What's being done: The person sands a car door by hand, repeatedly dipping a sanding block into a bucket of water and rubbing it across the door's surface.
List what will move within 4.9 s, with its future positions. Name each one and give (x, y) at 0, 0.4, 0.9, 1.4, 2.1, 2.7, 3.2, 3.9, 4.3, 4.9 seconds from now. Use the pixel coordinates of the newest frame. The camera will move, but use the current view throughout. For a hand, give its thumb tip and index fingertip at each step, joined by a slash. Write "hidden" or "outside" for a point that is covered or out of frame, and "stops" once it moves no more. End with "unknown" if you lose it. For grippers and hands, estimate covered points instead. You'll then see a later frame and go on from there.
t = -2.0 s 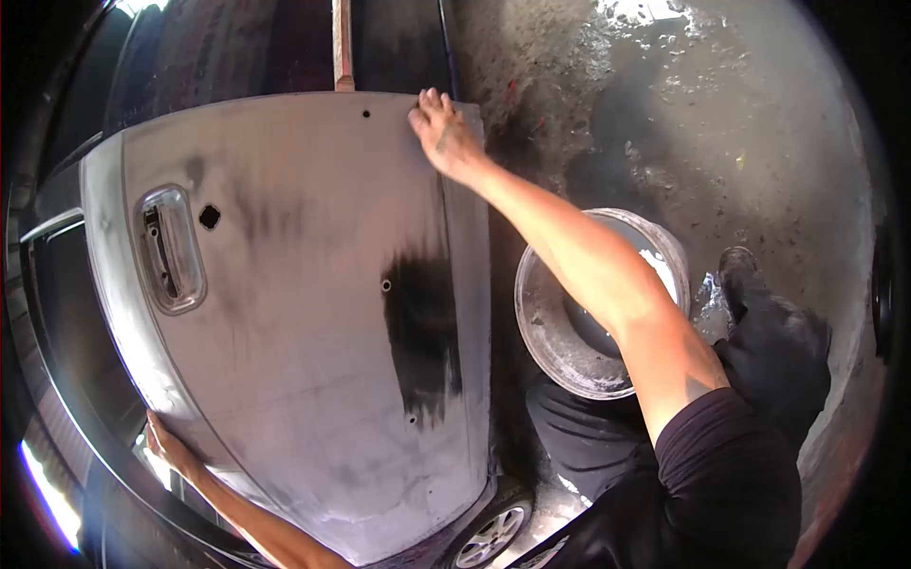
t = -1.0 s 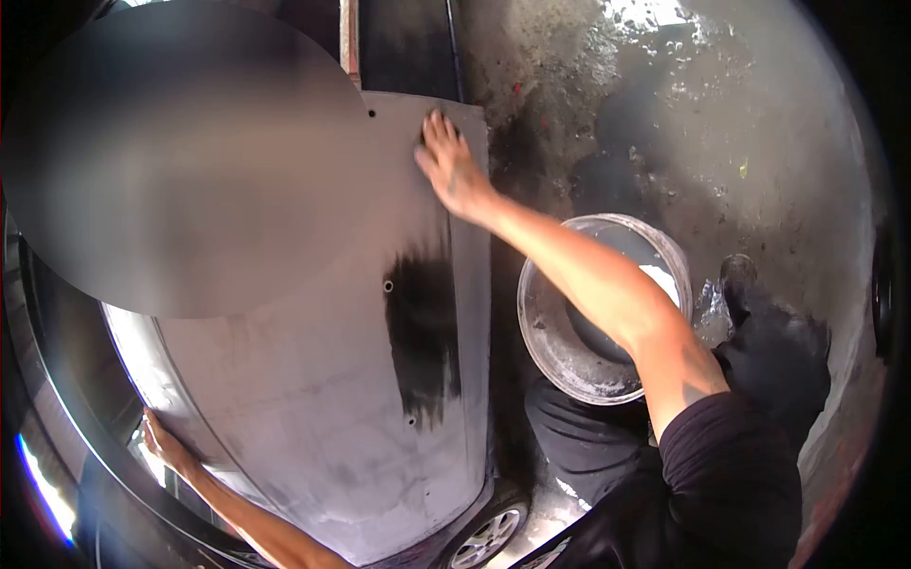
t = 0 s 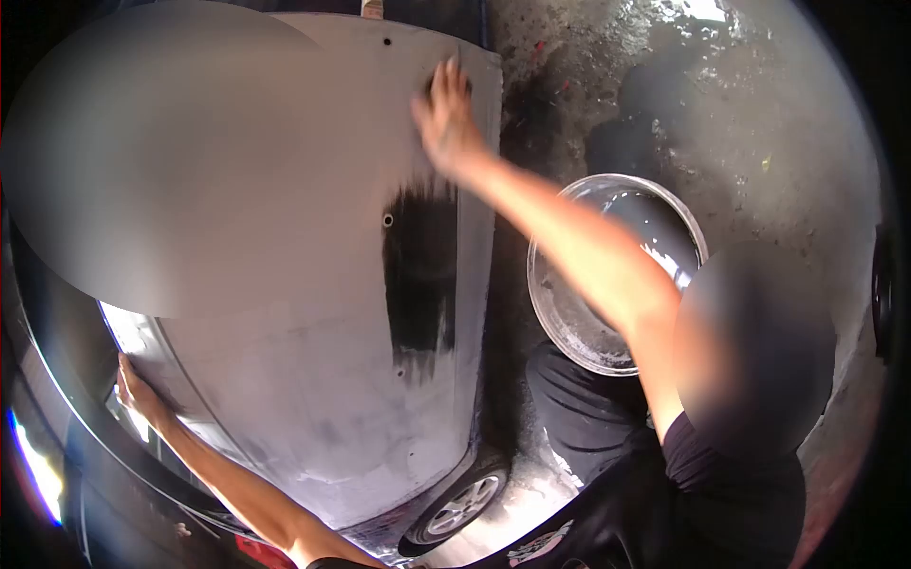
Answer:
dark sanding block: (444, 91) (445, 143) (445, 227) (447, 236) (438, 196) (438, 190) (438, 117) (483, 155) (530, 265) (650, 282)
left hand: (118, 352)/(126, 348) (120, 351)/(130, 347) (123, 356)/(131, 351) (124, 354)/(132, 349) (119, 356)/(122, 352) (116, 355)/(124, 350) (118, 356)/(123, 354) (169, 372)/(152, 361) (510, 263)/(526, 228) (651, 288)/(656, 272)
right hand: (418, 104)/(440, 60) (421, 152)/(446, 115) (420, 248)/(438, 204) (423, 262)/(437, 216) (413, 216)/(434, 171) (416, 213)/(430, 170) (417, 131)/(432, 100) (494, 115)/(469, 127) (514, 234)/(519, 238) (641, 209)/(633, 167)

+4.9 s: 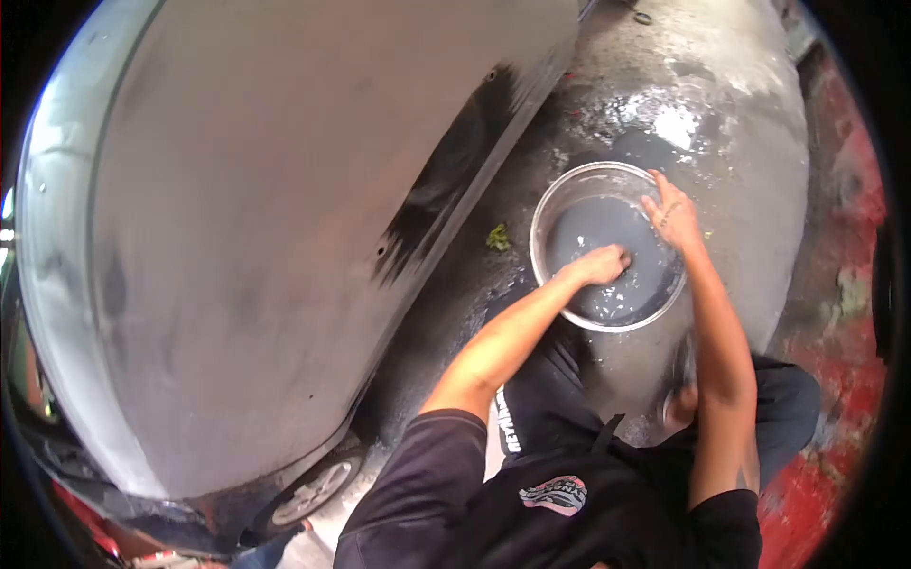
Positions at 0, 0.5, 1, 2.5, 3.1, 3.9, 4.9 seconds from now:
dark sanding block: (622, 262) (470, 114) (467, 104) (391, 235) (449, 117) (356, 264) (379, 283)
left hand: (627, 264)/(626, 257) (479, 151)/(490, 111) (475, 136)/(486, 100) (406, 255)/(411, 217) (478, 148)/(471, 102) (385, 279)/(380, 236) (395, 294)/(394, 261)
right hand: (647, 198)/(652, 169) (647, 196)/(651, 167) (647, 197)/(655, 169) (642, 194)/(646, 167) (643, 185)/(649, 175) (641, 181)/(647, 176) (642, 177)/(645, 174)

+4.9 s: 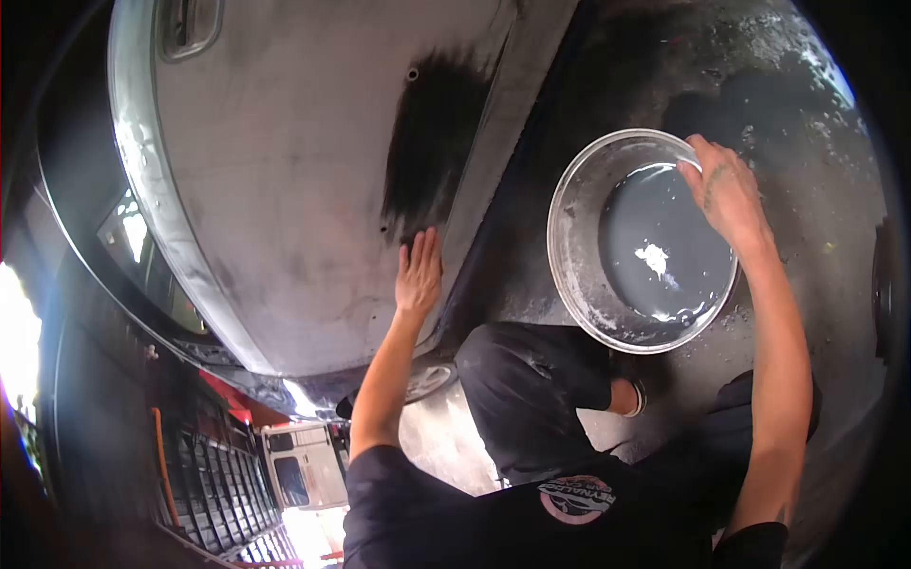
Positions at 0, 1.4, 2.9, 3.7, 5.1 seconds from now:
dark sanding block: (420, 250) (432, 208) (389, 198) (390, 219) (462, 151)
left hand: (437, 258)/(434, 231) (453, 208)/(452, 176) (426, 206)/(405, 174) (420, 231)/(404, 199) (484, 167)/(479, 132)

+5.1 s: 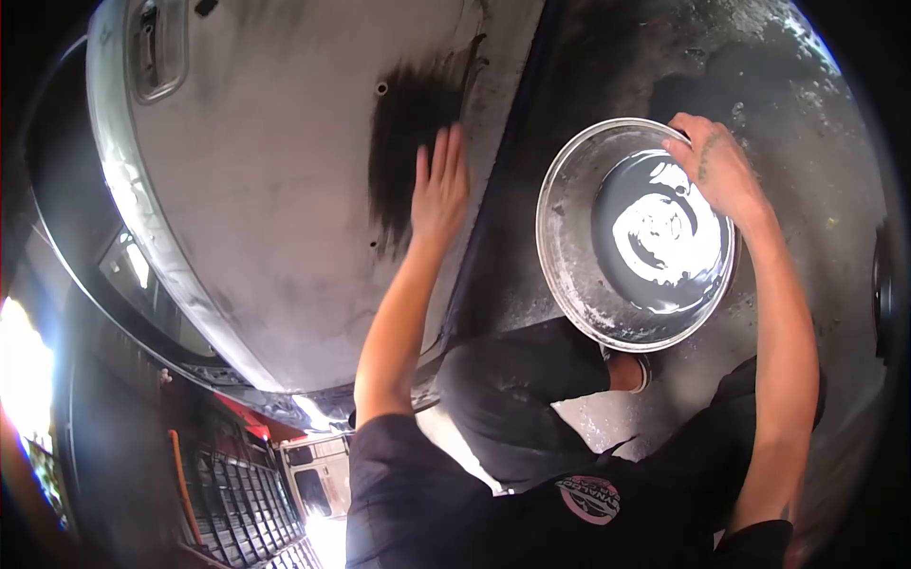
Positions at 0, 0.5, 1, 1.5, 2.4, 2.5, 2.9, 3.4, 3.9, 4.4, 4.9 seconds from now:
dark sanding block: (443, 159) (444, 154) (428, 229) (413, 270) (391, 209) (376, 241) (377, 243) (371, 248) (368, 246) (373, 257) (391, 256)
left hand: (466, 173)/(457, 138) (470, 167)/(458, 134) (445, 244)/(442, 212) (428, 282)/(427, 254) (411, 221)/(406, 187) (403, 247)/(395, 217) (408, 258)/(392, 226) (403, 257)/(388, 228) (409, 239)/(389, 207) (407, 255)/(390, 226) (421, 255)/(412, 225)
right hand: (671, 139)/(682, 140) (671, 138)/(679, 139) (668, 142)/(675, 142) (666, 137)/(670, 127) (667, 134)/(665, 126) (669, 134)/(668, 127) (662, 139)/(660, 130) stops

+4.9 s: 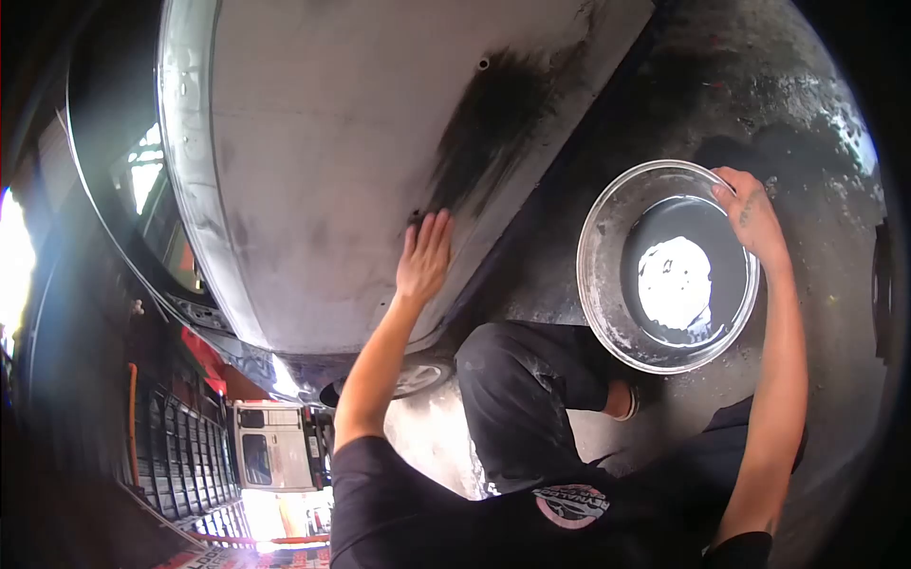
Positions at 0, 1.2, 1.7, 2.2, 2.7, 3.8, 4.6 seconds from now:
dark sanding block: (427, 232) (488, 83) (492, 105) (520, 103) (518, 132) (697, 264) (488, 87)
left hand: (457, 238)/(458, 206) (527, 114)/(516, 71) (519, 135)/(513, 94) (541, 132)/(541, 92) (537, 152)/(539, 118) (685, 268)/(694, 259) (515, 125)/(518, 85)

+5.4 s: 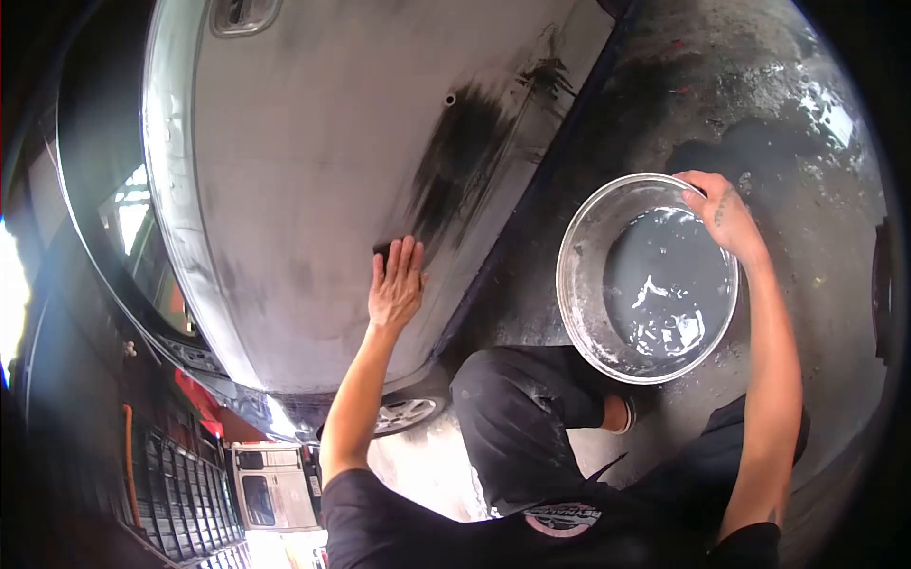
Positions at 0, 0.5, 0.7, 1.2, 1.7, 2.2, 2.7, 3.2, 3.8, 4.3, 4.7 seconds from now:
dark sanding block: (396, 257) (400, 249) (471, 92) (468, 79) (469, 83) (470, 165) (474, 199) (460, 236) (446, 242) (475, 172) (408, 241)
left hand: (423, 271)/(417, 240) (431, 260)/(423, 227) (504, 135)/(493, 95) (509, 116)/(493, 75) (502, 115)/(484, 78) (493, 191)/(481, 155) (491, 218)/(488, 185) (476, 249)/(476, 218) (463, 253)/(462, 224) (498, 182)/(498, 149) (432, 255)/(425, 223)

